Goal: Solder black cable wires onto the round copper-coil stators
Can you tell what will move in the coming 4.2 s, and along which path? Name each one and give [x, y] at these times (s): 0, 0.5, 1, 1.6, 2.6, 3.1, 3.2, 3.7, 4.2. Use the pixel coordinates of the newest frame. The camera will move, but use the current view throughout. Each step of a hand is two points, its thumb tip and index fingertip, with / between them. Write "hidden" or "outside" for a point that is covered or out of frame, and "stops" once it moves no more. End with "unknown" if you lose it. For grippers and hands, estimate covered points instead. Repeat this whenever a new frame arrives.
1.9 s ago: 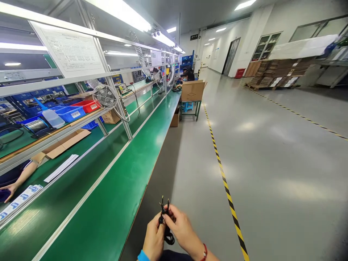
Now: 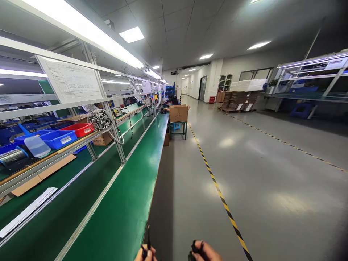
bundle of black cables: hidden outside [177, 258] outside outside outside outside outside outside

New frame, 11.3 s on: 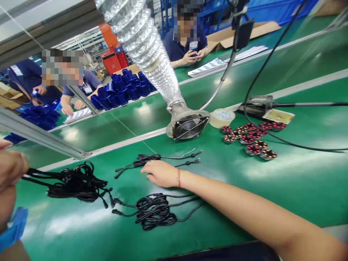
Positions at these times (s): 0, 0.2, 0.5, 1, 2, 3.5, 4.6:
bundle of black cables: hidden [132, 168] [150, 173] [151, 173] [151, 185] [158, 188] [158, 188]
soldering iron: [291, 105] [291, 105] [291, 105] [291, 105] [291, 105] [340, 110] outside
right hand: [148, 176]/[141, 173] [193, 157]/[184, 157] [230, 161]/[220, 159] [235, 166]/[223, 165] [190, 193]/[182, 196] [334, 110]/[334, 107] outside

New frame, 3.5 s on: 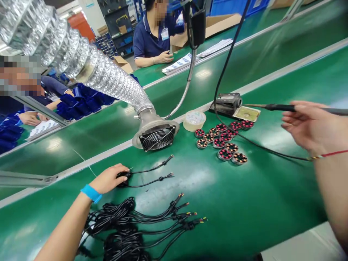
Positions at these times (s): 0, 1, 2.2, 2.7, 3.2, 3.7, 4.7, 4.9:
coiled black cable: [123, 176] [111, 189] [114, 185] [116, 183] stops
soldering iron: [296, 109] outside [184, 169] [184, 173] [184, 174] [190, 170] [187, 174] [199, 171]
thin silver solder wire: [87, 164] [87, 164] [87, 164] [87, 164] [115, 155] [107, 169] [102, 171] [103, 176]
left hand: [127, 177]/[130, 174] [152, 184]/[151, 177] [168, 177]/[170, 172] [168, 172]/[169, 175] [169, 175]/[171, 177] [166, 171]/[166, 175] [166, 169]/[165, 176] [167, 189]/[166, 188]
right hand: [291, 111]/[291, 108] [314, 145]/[333, 123] [184, 180]/[175, 168] [181, 182]/[173, 171] [180, 182]/[173, 171] [180, 180]/[179, 167] [183, 179]/[176, 167] [189, 173]/[183, 165]

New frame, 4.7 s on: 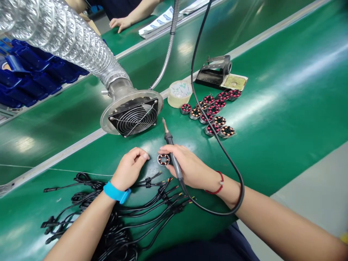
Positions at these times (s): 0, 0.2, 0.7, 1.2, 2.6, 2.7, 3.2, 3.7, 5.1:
coiled black cable: [89, 181] [88, 182] [84, 182] [82, 185] [85, 178] [85, 178] [89, 175] [92, 174] [85, 180]
soldering iron: [173, 156] [185, 152] [192, 163] [177, 171] [191, 166] [189, 172] [199, 181] [200, 180] [166, 166]
thin silver solder wire: [68, 171] [72, 175] [72, 175] [72, 175] [72, 175] [72, 175] [72, 175] [72, 175] [77, 164]
left hand: [148, 156]/[149, 162] [152, 176]/[151, 175] [147, 171]/[143, 173] [146, 165]/[150, 181] [149, 161]/[148, 165] [149, 160]/[149, 164] [150, 158]/[149, 164] [150, 158]/[149, 162] [147, 160]/[145, 162]
right hand: [169, 163]/[160, 152] [175, 156]/[168, 148] [172, 159]/[170, 143] [158, 173]/[158, 152] [173, 160]/[168, 147] [175, 165]/[171, 157] [175, 173]/[178, 169] [174, 173]/[178, 168] [157, 163]/[150, 151]

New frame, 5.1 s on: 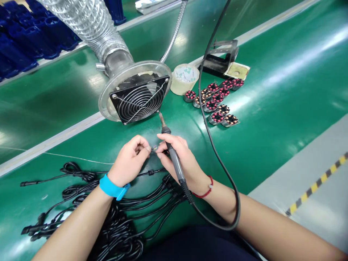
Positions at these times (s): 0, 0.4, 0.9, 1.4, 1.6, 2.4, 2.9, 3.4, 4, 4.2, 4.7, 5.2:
coiled black cable: [79, 173] [78, 171] [79, 172] [79, 173] [80, 174] [86, 171] [88, 170] [85, 171] [82, 173] [81, 174] [82, 175] [84, 173]
soldering iron: [173, 154] [177, 152] [176, 154] [173, 153] [182, 154] [213, 182] [217, 178] [179, 162] [175, 161] [179, 160] [180, 160] [177, 157]
thin silver solder wire: [65, 156] [66, 152] [68, 147] [69, 154] [71, 154] [81, 156] [82, 156] [79, 156] [75, 155] [77, 145] [77, 148] [77, 155]
left hand: [151, 149]/[149, 151] [153, 150]/[152, 153] [152, 150]/[153, 155] [151, 151]/[151, 157] [152, 152]/[152, 158] [153, 153]/[154, 158] [152, 152]/[153, 157] [152, 153]/[153, 158] [152, 152]/[155, 155] [153, 154]/[157, 158] [153, 156]/[156, 161] [153, 157]/[155, 161]
right hand: [161, 152]/[155, 138] [163, 151]/[161, 131] [162, 151]/[160, 134] [162, 148]/[155, 136] [170, 147]/[164, 132] [185, 173]/[188, 171] [186, 169]/[189, 161] [166, 154]/[156, 141] [162, 155]/[156, 142] [163, 155]/[160, 139] [165, 155]/[159, 142] [166, 151]/[156, 141]

